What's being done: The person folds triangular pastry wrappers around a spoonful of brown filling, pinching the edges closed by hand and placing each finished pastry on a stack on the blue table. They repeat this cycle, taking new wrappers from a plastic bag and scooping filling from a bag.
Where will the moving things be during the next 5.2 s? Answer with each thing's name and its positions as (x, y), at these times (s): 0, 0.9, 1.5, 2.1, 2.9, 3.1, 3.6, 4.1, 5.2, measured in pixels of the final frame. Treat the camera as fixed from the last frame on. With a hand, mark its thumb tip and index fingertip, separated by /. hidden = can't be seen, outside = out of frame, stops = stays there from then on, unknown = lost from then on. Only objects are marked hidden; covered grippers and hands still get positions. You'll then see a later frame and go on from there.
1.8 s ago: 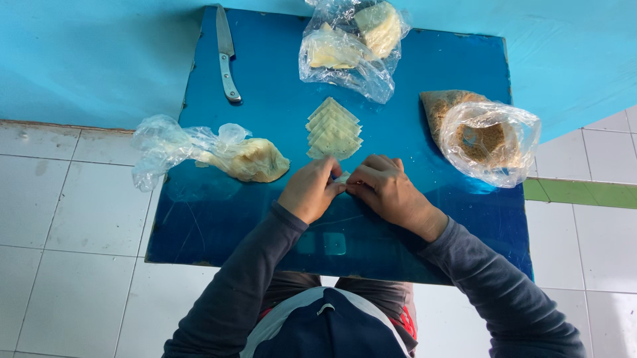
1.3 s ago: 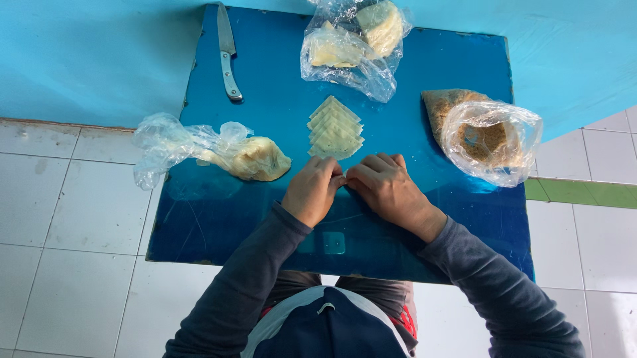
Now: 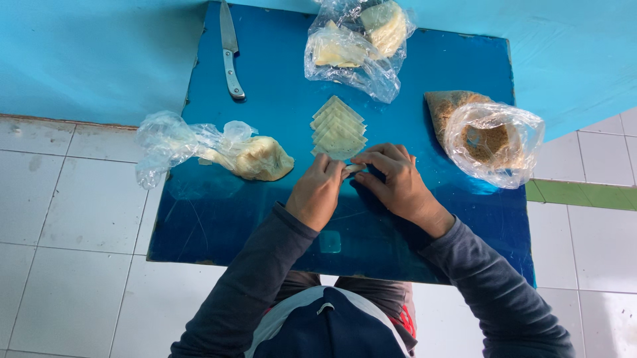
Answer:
triangular pastry wrapper: (338, 141) (338, 141) (338, 141) (335, 145) (332, 135) (340, 130) (371, 125) (358, 180) (356, 184)
left hand: (345, 176)/(338, 170) (359, 182)/(351, 169) (349, 174)/(343, 166) (321, 173)/(320, 169) (326, 175)/(324, 159) (339, 178)/(331, 156) (342, 172)/(337, 150) (341, 181)/(337, 174) (339, 184)/(333, 180)
right hand: (358, 180)/(356, 160) (500, 269)/(497, 256) (576, 261)/(573, 254) (349, 175)/(344, 160) (340, 146)/(342, 139) (354, 128)/(354, 126) (384, 141)/(385, 140) (462, 160)/(457, 154) (502, 165)/(500, 159)

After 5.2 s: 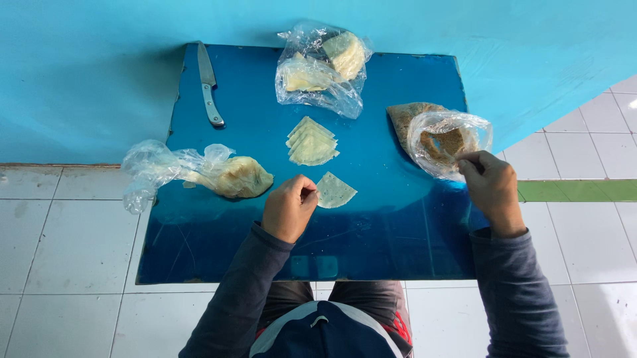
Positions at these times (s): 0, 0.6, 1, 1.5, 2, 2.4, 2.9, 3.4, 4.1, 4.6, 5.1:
small clear plastic spoon: (451, 156) (423, 173) (339, 193) (339, 192) (422, 167) (453, 144) stops
left hand: (317, 193)/(312, 189) (311, 198)/(304, 195) (309, 197)/(303, 193) (308, 197)/(303, 194) (310, 197)/(305, 193) (314, 194)/(311, 188) (320, 199)/(318, 188) (321, 201)/(316, 193) (325, 201)/(322, 186) (326, 204)/(323, 196) (326, 213)/(320, 199)
right hand: (462, 162)/(461, 157) (449, 187)/(443, 182) (360, 194)/(359, 189) (361, 190)/(359, 186) (452, 179)/(444, 176) (460, 156)/(465, 146) (349, 197)/(349, 193) (351, 196)/(354, 191) (340, 192)/(338, 189) (332, 202)/(332, 194) (337, 205)/(328, 192)

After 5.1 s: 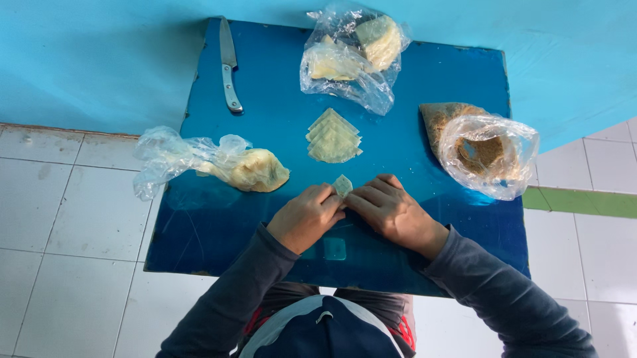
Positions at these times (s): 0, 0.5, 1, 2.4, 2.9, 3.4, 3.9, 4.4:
triangular pastry wrapper: (342, 192) (343, 196) (345, 197) (344, 193) (343, 191) (344, 180) (349, 184) (442, 306)
left hand: (342, 217)/(337, 202) (338, 208)/(339, 198) (341, 198)/(336, 187) (342, 197)/(335, 191) (341, 190)/(334, 188) (340, 181)/(336, 175) (344, 189)/(342, 181) (356, 194)/(353, 171)
right hand: (355, 212)/(347, 198) (350, 206)/(348, 199) (347, 211)/(346, 200) (352, 203)/(353, 194) (353, 200)/(351, 190) (349, 200)/(346, 170) (352, 192)/(352, 180) (447, 311)/(442, 295)

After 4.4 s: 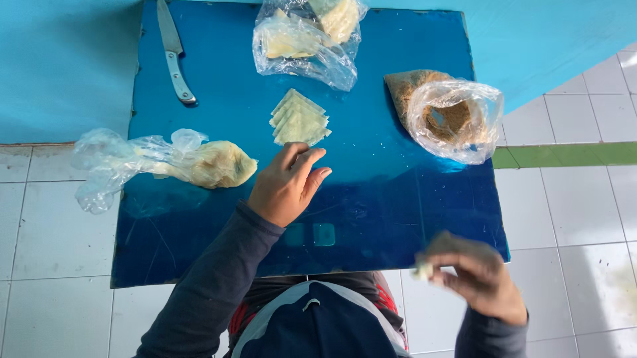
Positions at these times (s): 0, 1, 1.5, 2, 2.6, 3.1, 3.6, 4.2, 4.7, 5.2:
triangular pastry wrapper: (301, 126) (301, 126) (301, 126) (293, 124) (298, 109) (294, 110) (325, 96) (336, 169) (329, 173) (330, 173)
left hand: (328, 172)/(321, 149) (319, 168)/(316, 154) (293, 158)/(282, 148) (287, 166)/(283, 168) (294, 157)/(286, 141) (300, 146)/(288, 121) (305, 148)/(295, 132) (321, 171)/(310, 150) (310, 172)/(305, 158) (311, 174)/(306, 166)
right hand: (429, 275)/(422, 260) (434, 183)/(428, 180) (581, 230)/(579, 223) (305, 147)/(297, 135) (308, 109)/(308, 108) (301, 117)/(303, 114) (329, 86)/(326, 89) (406, 148)/(399, 140) (460, 137)/(463, 132) (457, 130)/(458, 126)

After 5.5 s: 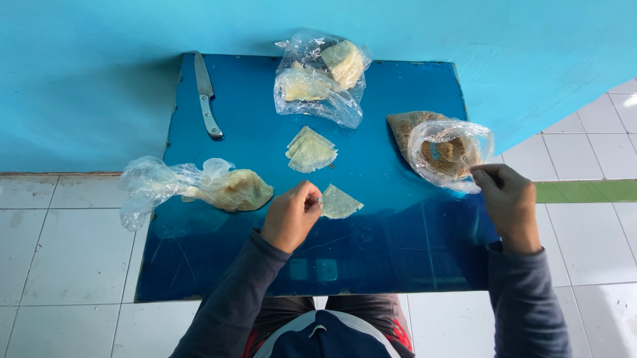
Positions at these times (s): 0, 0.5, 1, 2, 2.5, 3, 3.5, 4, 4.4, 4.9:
triangular pastry wrapper: (338, 203) (330, 208) stops
small clear plastic spoon: (457, 164) (358, 200) (341, 208) (341, 211) (465, 155) (449, 156) stops
left hand: (320, 204)/(315, 197) (310, 204)/(306, 197) (314, 207)/(308, 203) (310, 198)/(307, 192) (314, 197)/(309, 190) (316, 203)/(313, 193) (321, 213)/(315, 206) (322, 215)/(316, 206) (315, 219)/(318, 211) (325, 224)/(322, 212)
right hand: (478, 173)/(476, 167) (385, 207)/(382, 202) (363, 211)/(360, 203) (364, 211)/(358, 203) (485, 168)/(483, 166) (358, 216)/(354, 204) (348, 209)/(344, 203) (334, 216)/(333, 201) (334, 223)/(328, 211) (339, 224)/(328, 210)

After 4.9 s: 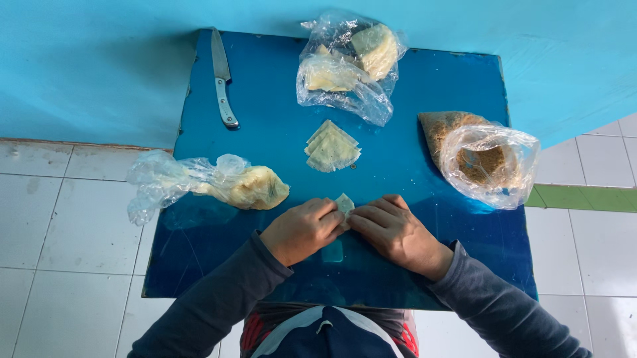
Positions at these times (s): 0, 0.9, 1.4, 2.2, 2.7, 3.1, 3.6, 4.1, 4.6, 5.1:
triangular pastry wrapper: (344, 211) (344, 212) (343, 211) (340, 206) (339, 205) (339, 192) (355, 202) (514, 339) hidden hidden
left hand: (342, 230)/(340, 217) (341, 215)/(335, 209) (338, 225)/(334, 215) (336, 208)/(331, 203) (335, 208)/(331, 204) (325, 203)/(330, 188) (343, 211)/(342, 189) (345, 220)/(345, 200) (337, 212)/(337, 197) (349, 238)/(340, 231)
right hand: (357, 233)/(347, 218) (352, 217)/(351, 208) (347, 222)/(345, 215) (346, 217)/(346, 205) (353, 216)/(344, 199) (344, 213)/(342, 184) (366, 213)/(368, 201) (516, 344)/(512, 334) (458, 234)/(458, 233) outside

